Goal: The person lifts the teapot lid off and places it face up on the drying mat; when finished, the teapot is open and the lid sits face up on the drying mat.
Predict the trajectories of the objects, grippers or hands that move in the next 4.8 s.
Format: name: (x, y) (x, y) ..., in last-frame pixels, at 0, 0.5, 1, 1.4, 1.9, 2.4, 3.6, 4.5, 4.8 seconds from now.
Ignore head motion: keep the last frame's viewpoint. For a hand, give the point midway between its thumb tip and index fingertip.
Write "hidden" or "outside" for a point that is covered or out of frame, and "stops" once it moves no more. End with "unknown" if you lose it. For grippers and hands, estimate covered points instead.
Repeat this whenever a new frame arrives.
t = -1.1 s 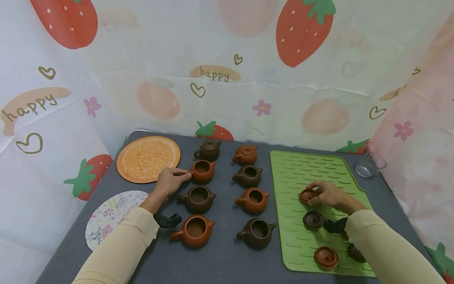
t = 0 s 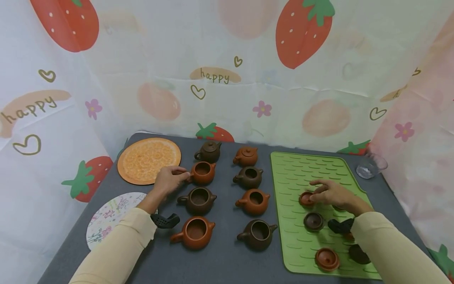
left hand: (189, 170) (190, 158) (202, 153) (217, 152) (229, 152) (234, 154) stops
right hand: (301, 187) (302, 175) (295, 166) (282, 157) (267, 153) (259, 150) (244, 149) (245, 149) (248, 150)

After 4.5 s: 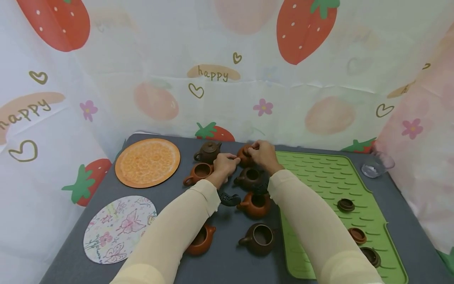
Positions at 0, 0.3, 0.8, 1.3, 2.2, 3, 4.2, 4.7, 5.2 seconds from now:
small red clay teapot lid: (248, 150) (249, 149) (250, 147) (254, 144) (270, 144) (299, 150) (324, 173) (326, 179) (326, 180)
right hand: (246, 149) (249, 150) (247, 142) (247, 142) (263, 143) (290, 149) (312, 171) (315, 177) (315, 176)

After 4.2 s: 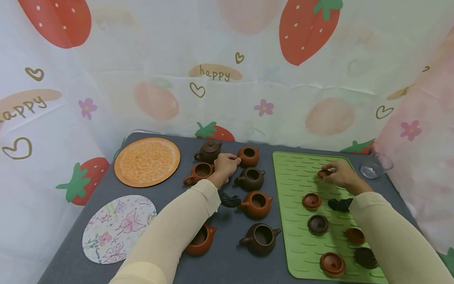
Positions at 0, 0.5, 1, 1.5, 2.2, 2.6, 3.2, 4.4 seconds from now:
left hand: (237, 157) (236, 157) (236, 157) (236, 149) (220, 128) (205, 133) (199, 145) (200, 152)
right hand: (312, 171) (315, 177) (315, 177) (318, 164) (310, 148) (300, 141) (282, 132) (230, 133)

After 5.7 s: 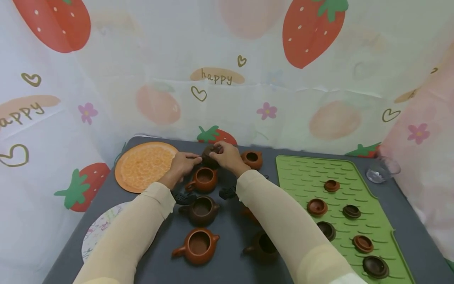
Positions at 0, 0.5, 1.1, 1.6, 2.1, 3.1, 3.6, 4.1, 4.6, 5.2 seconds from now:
dark brown teapot lid: (211, 151) (211, 151) (211, 148) (212, 148) (212, 149) (230, 142) (253, 144) (279, 149) (295, 158) (304, 174)
right hand: (210, 150) (209, 149) (212, 148) (212, 142) (211, 140) (226, 142) (248, 145) (273, 151) (287, 158) (296, 171)

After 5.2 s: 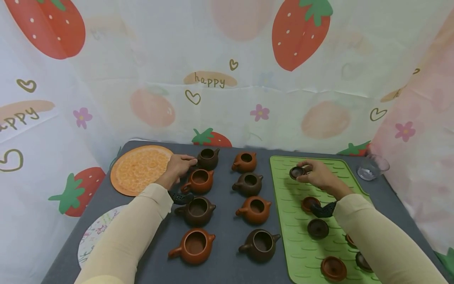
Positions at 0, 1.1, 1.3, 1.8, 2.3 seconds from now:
dark brown teapot lid: (297, 173) (302, 182) stops
right hand: (289, 170) (292, 178) (293, 177) (297, 174) (298, 175)

